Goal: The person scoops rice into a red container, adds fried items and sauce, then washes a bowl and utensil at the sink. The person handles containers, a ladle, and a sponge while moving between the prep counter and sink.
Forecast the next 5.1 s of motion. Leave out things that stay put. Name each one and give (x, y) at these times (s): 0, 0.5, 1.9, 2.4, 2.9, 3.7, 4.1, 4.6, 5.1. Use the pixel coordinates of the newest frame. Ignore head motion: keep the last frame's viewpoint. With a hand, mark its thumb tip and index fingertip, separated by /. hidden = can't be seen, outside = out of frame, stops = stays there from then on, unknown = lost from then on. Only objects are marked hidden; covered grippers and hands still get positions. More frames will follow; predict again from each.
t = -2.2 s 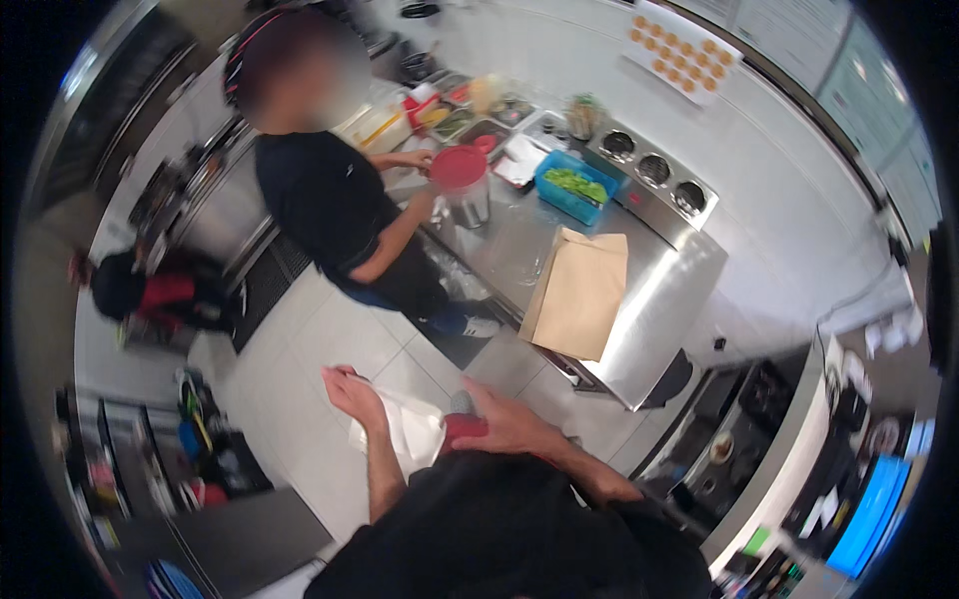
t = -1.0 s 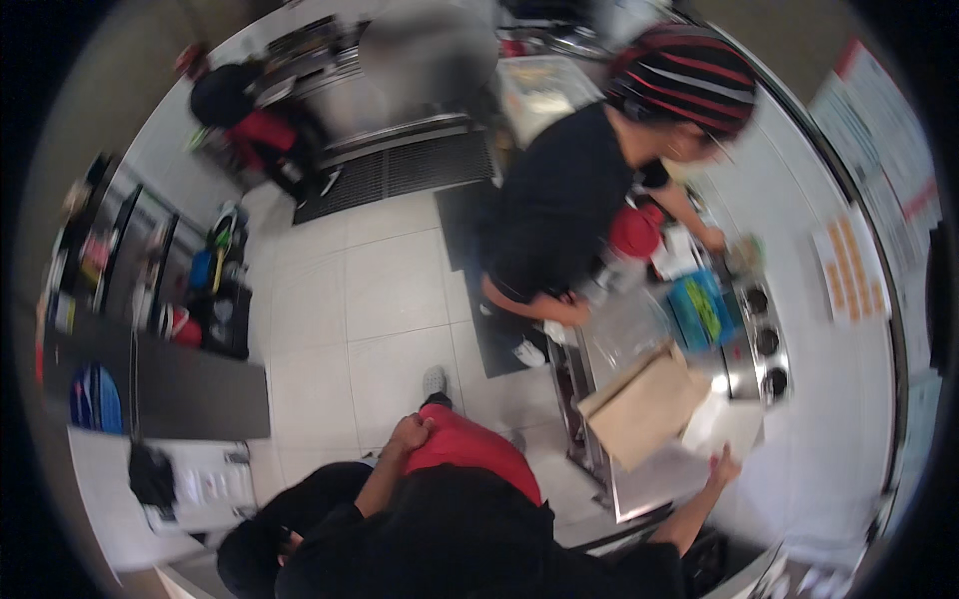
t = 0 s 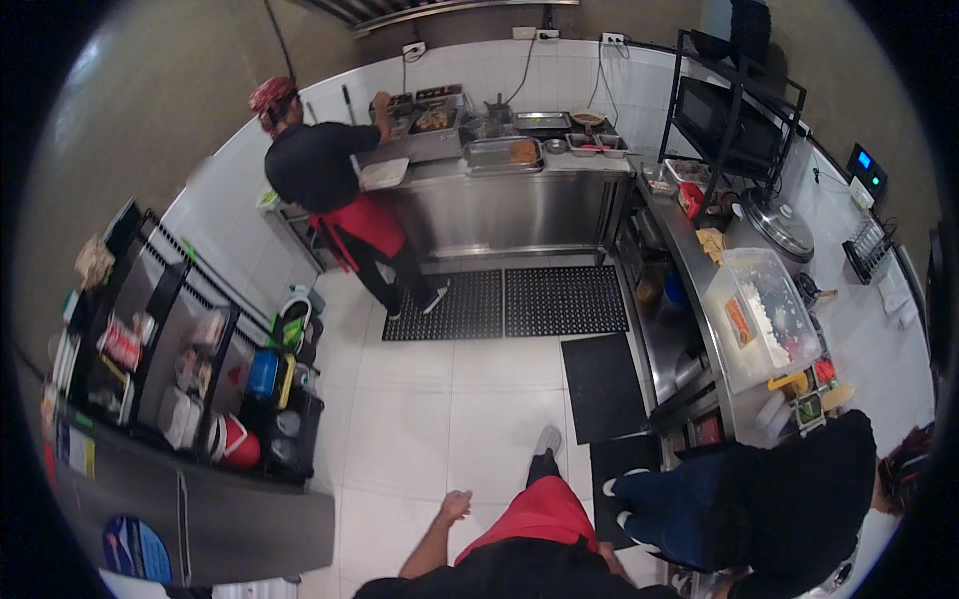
black microwave door: (719, 123) (719, 123) (719, 123) (676, 125) (651, 107) (644, 89) (658, 83) (742, 107) (755, 105)
red two-compartment tray: hidden hidden hidden (687, 78) (713, 126) (676, 165) (688, 237) (697, 253) (697, 253)
left hand: (471, 491)/(470, 500) (451, 426)/(455, 434) (603, 133)/(594, 135) (628, 111)/(635, 105) (612, 112)/(613, 107) (610, 98)/(610, 88) (644, 84)/(643, 71) (714, 109)/(714, 104) (683, 169)/(684, 165)
right hand: (598, 529)/(594, 535) (587, 349)/(587, 356) (692, 137)/(700, 133) (671, 94)/(680, 97) (723, 136)/(716, 141) (673, 184)/(678, 188) (680, 258)/(683, 261) (733, 251)/(731, 254) (780, 274)/(779, 276)

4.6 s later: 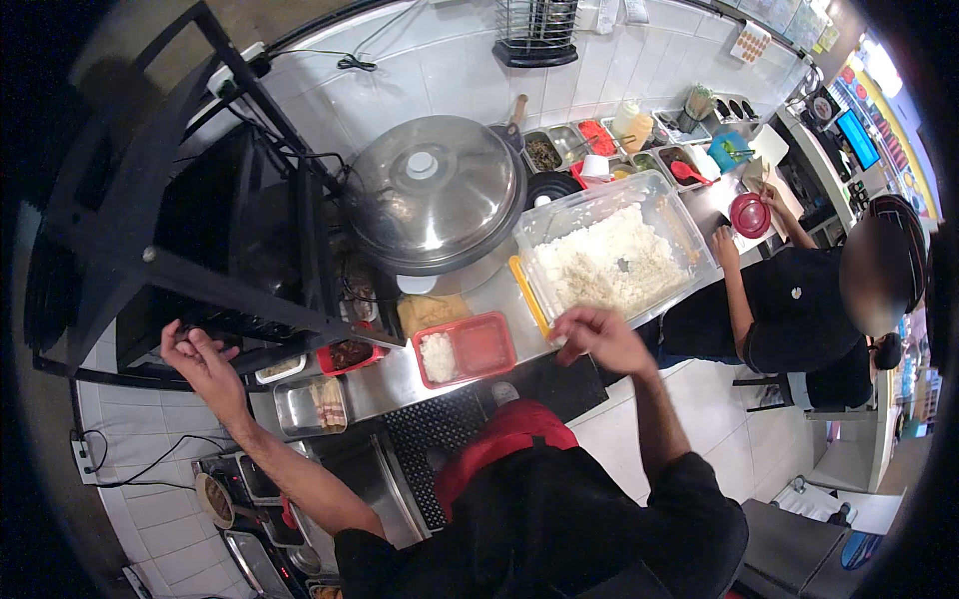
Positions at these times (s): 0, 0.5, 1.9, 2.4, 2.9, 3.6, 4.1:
black microwave door: (202, 255) (208, 308) stops
small white rice cup: hidden hidden (619, 272) (604, 265) (586, 298) (614, 248) (468, 333)
left hand: (194, 328)/(176, 319) (330, 396)/(308, 383) (569, 363)/(530, 317) (585, 356)/(544, 300) (591, 356)/(546, 301) (419, 388)/(413, 384) (443, 375)/(441, 372)
right hand: (567, 331)/(560, 331) (637, 255)/(633, 255) (621, 283)/(624, 275) (600, 280)/(605, 262) (573, 313)/(588, 305) (631, 236)/(607, 260) (468, 318)/(479, 313)

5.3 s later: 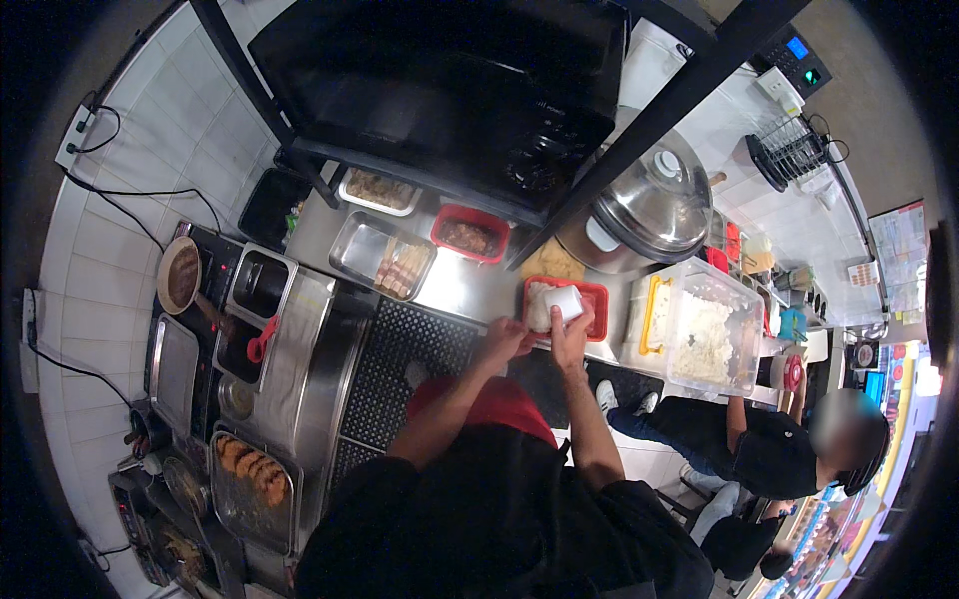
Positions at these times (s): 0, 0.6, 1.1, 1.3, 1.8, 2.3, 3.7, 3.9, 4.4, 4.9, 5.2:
small white rice cup: (562, 304) (577, 310) (572, 294) (564, 286) (559, 304) (705, 324) hidden hidden hidden hidden hidden
metal strainer ladle: hidden hidden hidden hidden hidden hidden (190, 512) (190, 512) (188, 507) (188, 485) (189, 474)
left hand: (525, 327)/(524, 327) (526, 324)/(527, 328) (525, 323)/(524, 326) (526, 320)/(524, 325) (520, 325)/(519, 323) (497, 328)/(500, 329) (305, 512)/(296, 505) (337, 518)/(336, 515) (460, 449)/(469, 448) (393, 509)/(398, 496) (311, 518)/(316, 506)
right hand: (556, 308)/(586, 299) (588, 304)/(584, 311) (583, 285)/(582, 295) (563, 282)/(578, 288) (561, 301)/(570, 306) (702, 321)/(717, 323) (250, 499)/(235, 488) (227, 523)/(207, 518) (180, 503)/(174, 497) (160, 444)/(166, 440) (167, 430)/(174, 428)

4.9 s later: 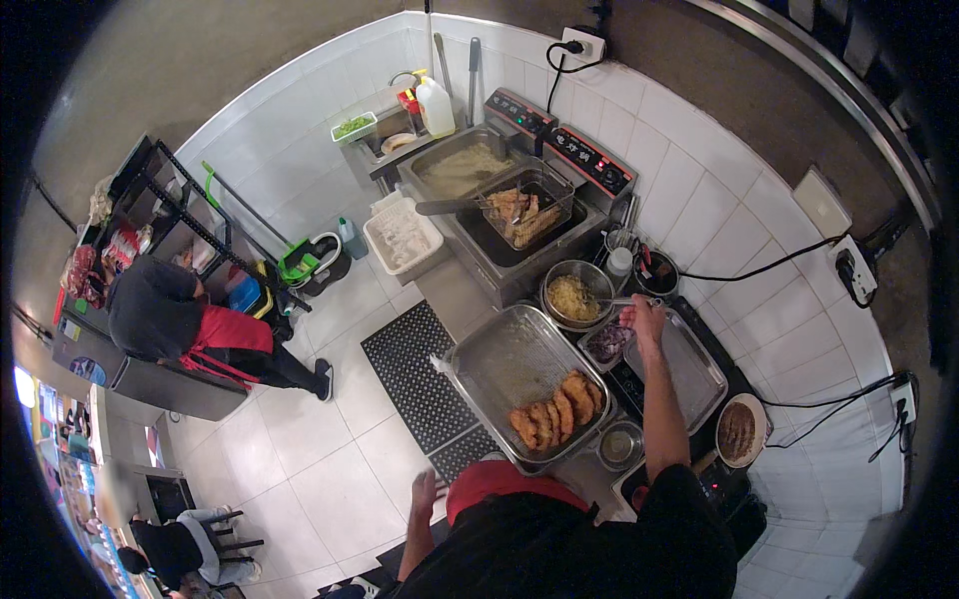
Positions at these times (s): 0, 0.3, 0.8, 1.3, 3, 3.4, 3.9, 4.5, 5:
metal strainer ladle: (581, 299) (587, 302) (594, 288) (589, 294) outside outside outside outside outside
left hand: (430, 468)/(436, 474) (472, 408)/(477, 405) (484, 404)/(473, 399) (435, 504)/(428, 501) (459, 451)/(459, 446) (471, 486)/(472, 480) (450, 481)/(457, 475) (463, 479)/(465, 476) (441, 484)/(445, 475)
right hand: (634, 293)/(631, 298) (638, 307)/(633, 310) (654, 321)/(646, 318) (645, 339)/(639, 334) outside outside outside outside outside

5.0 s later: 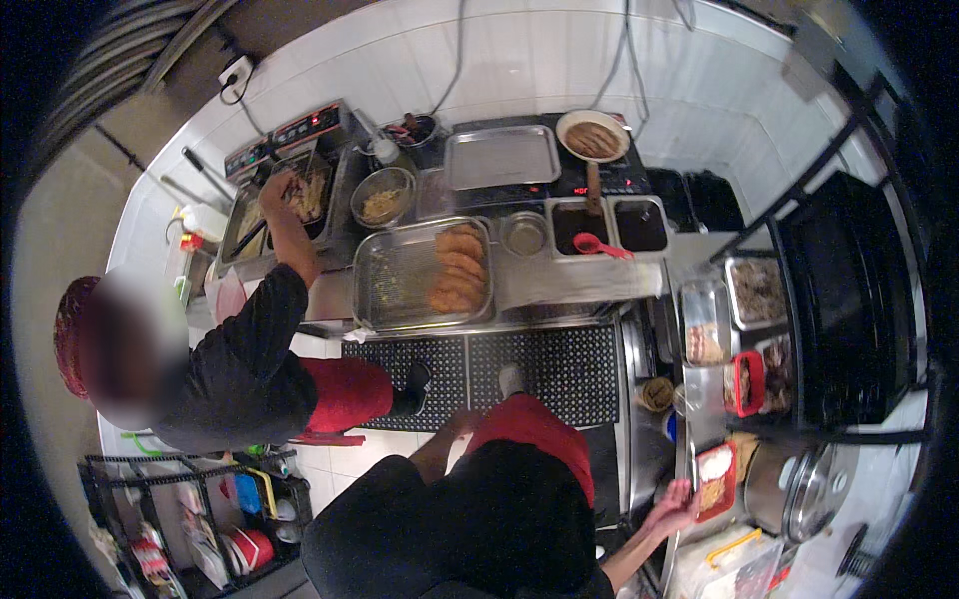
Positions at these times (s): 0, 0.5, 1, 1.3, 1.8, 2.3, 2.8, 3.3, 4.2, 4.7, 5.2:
red two-compartment tray: (715, 481) (715, 481) (715, 481) (717, 482) (708, 475) (710, 434) (715, 431) stops
metal strainer ladle: (685, 410) (406, 194) hidden hidden hidden hidden hidden hidden hidden hidden hidden
yellow cleaning cloth: (742, 452) (742, 452) (742, 452) (742, 452) (742, 452) (742, 452) (736, 464) (747, 516) (737, 514) (720, 508) (725, 512)
left hand: (485, 426)/(482, 419) (447, 419)/(452, 423) (435, 380)/(434, 389) (490, 369)/(481, 374) (689, 425)/(681, 432) (679, 380)/(674, 393) (676, 394)/(673, 407) (638, 397)/(630, 408) (558, 390)/(552, 391) (626, 472)/(611, 484) (659, 492)/(643, 519)
right hand: (701, 494)/(699, 481) (481, 216)/(472, 217) (511, 311)/(504, 307) (689, 495)/(689, 498) (681, 500)/(682, 496) (712, 470)/(721, 463) (718, 471)/(729, 464) (730, 516)/(741, 523) (722, 508)/(736, 508) (706, 511)/(711, 512) (711, 507)/(726, 513)

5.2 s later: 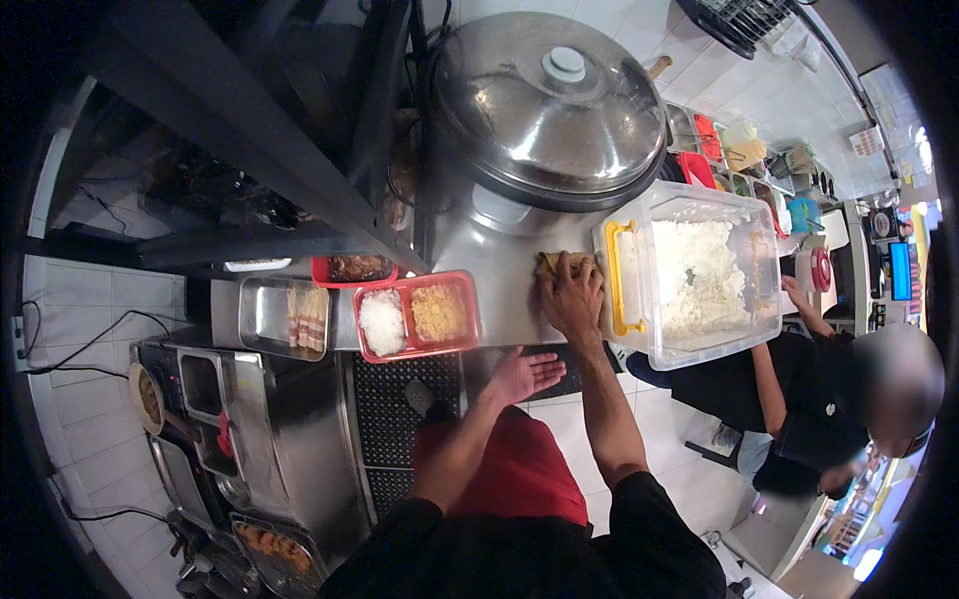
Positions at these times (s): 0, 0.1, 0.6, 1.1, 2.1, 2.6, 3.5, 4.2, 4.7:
yellow cleaning cloth: (565, 265) (565, 266) (549, 334) (565, 331) (498, 410) (185, 331) (158, 277) (150, 304) (238, 310)
left hand: (520, 339)/(555, 357) (526, 331)/(562, 350) (529, 329)/(555, 329) (541, 332)/(564, 334) (466, 378)/(492, 380) (189, 332)/(211, 316) (156, 283)/(156, 281) (153, 310)/(140, 295) (235, 306)/(230, 296)
right hand: (554, 280)/(571, 253) (553, 282)/(568, 257) (542, 362)/(548, 333) (565, 345)/(570, 325) (502, 392)/(491, 385) (186, 304)/(184, 296) (154, 256)/(161, 249) (172, 315)/(176, 303) (369, 378)/(370, 371)

